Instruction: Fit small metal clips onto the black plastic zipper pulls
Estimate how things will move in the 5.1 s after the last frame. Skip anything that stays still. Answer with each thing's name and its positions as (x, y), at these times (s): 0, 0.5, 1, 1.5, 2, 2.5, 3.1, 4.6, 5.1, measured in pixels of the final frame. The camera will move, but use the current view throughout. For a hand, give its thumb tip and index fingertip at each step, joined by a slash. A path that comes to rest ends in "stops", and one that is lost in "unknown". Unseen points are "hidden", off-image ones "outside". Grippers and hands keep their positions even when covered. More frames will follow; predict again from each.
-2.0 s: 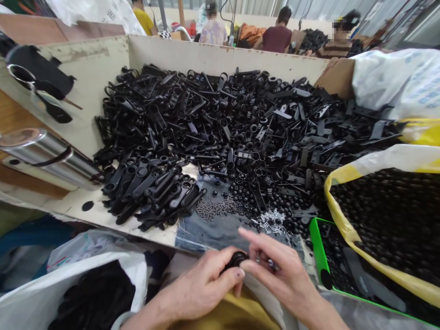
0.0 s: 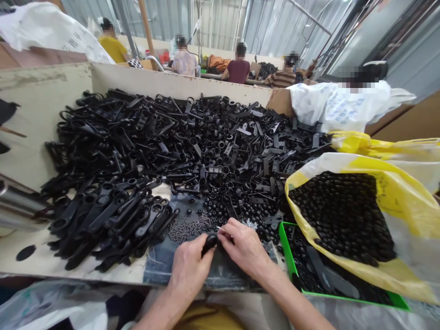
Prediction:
black plastic zipper pull: (209, 244) (190, 251) (193, 249) (207, 264) (205, 262) (205, 258) (199, 257) hidden hidden
thin metal pick tool: (225, 234) (229, 247) (234, 260) (245, 261) (232, 266) (228, 274) (207, 263) hidden hidden
left hand: (210, 245)/(211, 254) (208, 245)/(204, 257) (209, 248)/(203, 262) (223, 251)/(215, 261) (208, 274)/(212, 250) (207, 264)/(209, 259) (203, 257)/(206, 266) unknown
right hand: (221, 233)/(220, 242) (211, 246)/(208, 253) (213, 252)/(209, 254) (225, 252)/(223, 253) (215, 259)/(212, 258) (215, 263)/(207, 273) (215, 267)/(204, 275) (279, 214)/(278, 217) unknown

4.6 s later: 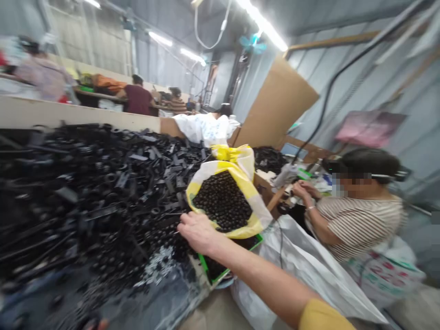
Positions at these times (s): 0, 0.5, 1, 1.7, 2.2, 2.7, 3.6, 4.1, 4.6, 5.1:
thin metal pick tool: hidden hidden hidden hidden hidden hidden hidden (99, 286) (144, 249) (138, 262)

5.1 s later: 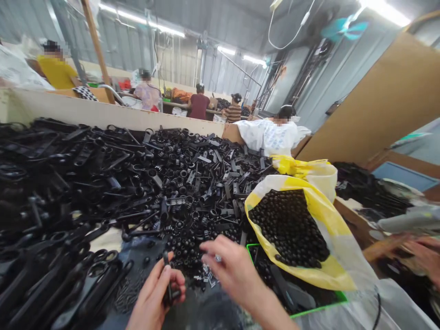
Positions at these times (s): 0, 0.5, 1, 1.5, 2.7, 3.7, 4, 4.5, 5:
black plastic zipper pull: (167, 280) (161, 306) outside outside outside outside outside (175, 281) (136, 311)
thin metal pick tool: (202, 256) (199, 273) (194, 296) (196, 309) (173, 320) (201, 292) (208, 286) (206, 288) (190, 297)
left hand: (177, 262)/(175, 252) (162, 282)/(175, 268) (160, 308)/(175, 294) outside/(178, 316) outside/(158, 327) outside outside (171, 287)/(174, 293) (158, 296)/(155, 308)
right hand: (203, 257)/(197, 253) (211, 237)/(210, 234) (172, 294)/(161, 297) (176, 302)/(167, 311) (147, 322)/(140, 321) outside (202, 289)/(196, 293) (197, 283)/(191, 293) (174, 293)/(170, 302)

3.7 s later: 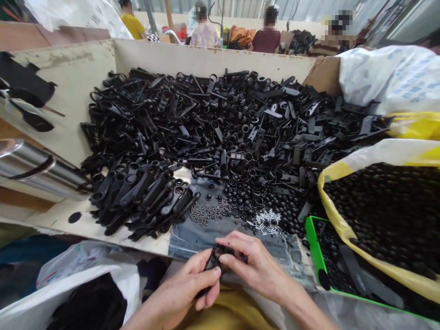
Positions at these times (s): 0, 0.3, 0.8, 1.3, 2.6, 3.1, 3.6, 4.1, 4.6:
black plastic zipper pull: (214, 262) (211, 240) (229, 217) (206, 222) (217, 229) (214, 233) (217, 240) (216, 241) (214, 241)
thin metal pick tool: (256, 232) (262, 230) (259, 231) (247, 231) (257, 247) (254, 246) (255, 247) (238, 246) (231, 244)
left hand: (223, 268)/(224, 259) (226, 244)/(222, 247) (226, 219)/(228, 224) (222, 219)/(217, 227) (229, 230)/(218, 242) (235, 231)/(224, 240) (233, 231)/(222, 242) (225, 253)/(223, 237) (218, 244)/(220, 250)
right hand: (220, 260)/(211, 246) (256, 230)/(250, 231) (251, 224)/(245, 229) (234, 223)/(229, 227) (235, 236)/(231, 240) (235, 236)/(229, 242) (236, 236)/(231, 239) (227, 238)/(222, 239) (230, 253)/(217, 243)

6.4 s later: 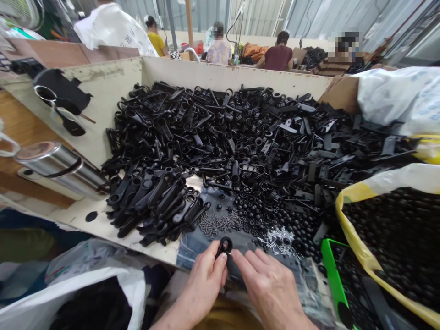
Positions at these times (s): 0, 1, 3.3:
black plastic zipper pull: (223, 251) (219, 248) (235, 327)
left hand: (229, 251)/(229, 259) (230, 251)/(218, 242) outside/(252, 290)
right hand: (246, 257)/(234, 253) (244, 284)/(233, 261) unknown

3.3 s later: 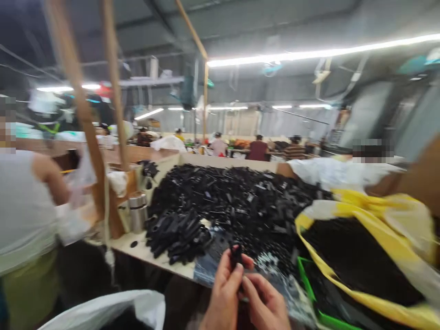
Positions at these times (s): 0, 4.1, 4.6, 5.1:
left hand: (243, 259)/(244, 255) (187, 226)/(188, 216) (180, 224)/(182, 217) (182, 222)/(183, 216)

